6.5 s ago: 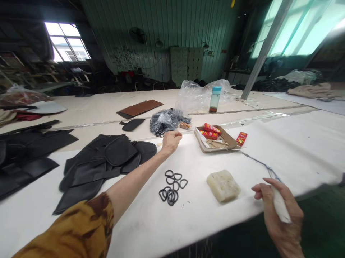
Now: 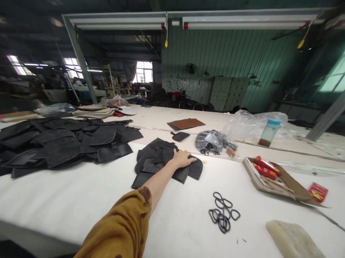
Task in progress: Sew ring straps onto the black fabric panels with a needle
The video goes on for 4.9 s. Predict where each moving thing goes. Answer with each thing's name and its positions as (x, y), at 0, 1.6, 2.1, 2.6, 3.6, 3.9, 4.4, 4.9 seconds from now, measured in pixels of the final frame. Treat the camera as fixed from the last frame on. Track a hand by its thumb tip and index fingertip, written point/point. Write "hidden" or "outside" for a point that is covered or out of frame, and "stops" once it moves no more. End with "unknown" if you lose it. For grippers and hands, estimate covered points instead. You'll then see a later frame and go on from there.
black fabric panel with strap: (170, 156) (161, 187) (160, 201) (161, 202) (161, 226) outside outside outside
small pile of black fabric panels: (163, 162) (158, 193) (157, 205) (152, 193) stops
left hand: (197, 159)/(192, 158) (164, 152)/(162, 149) (169, 153)/(168, 148) (159, 256)/(165, 212) (151, 208)/(162, 200) (184, 257)/(200, 250) outside outside

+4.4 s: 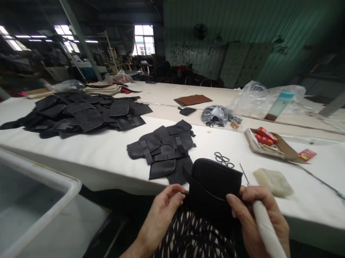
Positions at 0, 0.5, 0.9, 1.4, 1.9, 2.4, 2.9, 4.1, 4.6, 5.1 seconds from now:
white-handled needle awl: (263, 222) (260, 255) (241, 183) (227, 175) (250, 217) (239, 231) (247, 256) (243, 257) outside outside
black fabric panel with strap: (214, 193) (195, 197) (205, 229) (208, 235) (207, 253) (208, 255) outside outside (206, 257) (207, 241)
black D-ring: hidden hidden hidden (223, 166) (226, 204) (218, 222) (220, 236) (209, 239) (204, 233) hidden
left hand: (180, 187)/(184, 188) (181, 199)/(184, 189) (202, 222)/(203, 218) (202, 227)/(206, 232) (205, 219)/(208, 228) (207, 228)/(211, 237) (211, 239)/(214, 251) (209, 236)/(209, 252) (203, 230)/(206, 248) (201, 227)/(201, 257)
right hand: (231, 195)/(246, 201) (237, 226)/(245, 237) (236, 175)/(233, 174) (229, 171)/(223, 172) (228, 200)/(235, 202) (221, 216)/(225, 220) (227, 236)/(229, 240) (220, 241)/(228, 242) (210, 241)/(216, 237) (216, 238)/(226, 238)

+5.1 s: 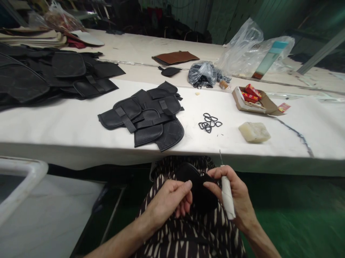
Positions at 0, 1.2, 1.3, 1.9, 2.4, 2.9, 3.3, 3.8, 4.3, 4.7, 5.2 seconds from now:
white-handled needle awl: (227, 195) (215, 227) (213, 228) (217, 195) (213, 183) (207, 183) (206, 189) (214, 182) (209, 165) (208, 160) (206, 161)
black fabric panel with strap: (197, 188) (192, 171) (194, 173) (193, 172) (194, 163) (196, 163) (195, 165) (197, 155) (192, 143) stops
left hand: (191, 179)/(193, 200) (195, 183)/(203, 180) (196, 183)/(202, 177) (200, 176)/(202, 172) (200, 170)/(201, 165) (196, 159)/(199, 168) (193, 163)/(194, 167) (195, 155)/(194, 157) (192, 143)/(194, 147) (195, 143)/(197, 153) (191, 142)/(194, 152)
right hand: (205, 183)/(213, 182) (209, 207)/(200, 216) (208, 208)/(198, 217) (205, 176)/(207, 176) (203, 169)/(205, 167) (204, 170)/(201, 171) (202, 176)/(199, 176) (205, 166)/(205, 166) (201, 153)/(201, 155) (200, 150)/(201, 154) (199, 150)/(200, 155)

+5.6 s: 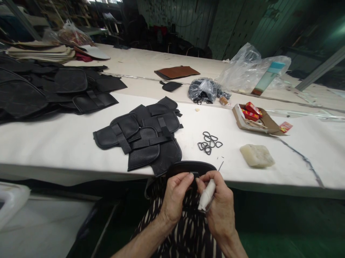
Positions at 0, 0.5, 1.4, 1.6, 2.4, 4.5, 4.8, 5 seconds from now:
white-handled needle awl: (208, 193) (208, 193) (208, 190) (207, 189) (207, 189) (300, 163) (295, 157) (292, 161)
black fabric panel with strap: (191, 171) (192, 170) (192, 168) (192, 168) (192, 168) hidden (196, 164) (195, 166)
left hand: (194, 174)/(194, 187) (196, 175)/(198, 183) stops
right hand: (199, 180)/(202, 186) (200, 179)/(202, 186) (201, 177)/(202, 180) (201, 178)/(202, 179) (201, 178)/(201, 181) (282, 151)/(282, 159) (277, 150)/(278, 158) (275, 152)/(277, 161)

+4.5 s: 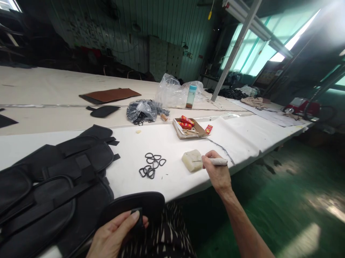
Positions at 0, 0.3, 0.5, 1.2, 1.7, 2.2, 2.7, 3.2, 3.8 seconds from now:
white-handled needle awl: (215, 162) (211, 158) (211, 162) (208, 199) (183, 210) (179, 210) (178, 206) (174, 195) (182, 177)
black fabric panel with strap: hidden (134, 207) (133, 211) (134, 213) (134, 212) (134, 212) (135, 212) stops
right hand: (203, 156)/(206, 163) (201, 156)/(204, 163) (200, 159)/(204, 165) (194, 189)/(198, 197) (170, 202)/(173, 213) (166, 203)/(167, 213) (163, 203)/(166, 211) (160, 192)/(164, 204) (164, 179)/(170, 187)

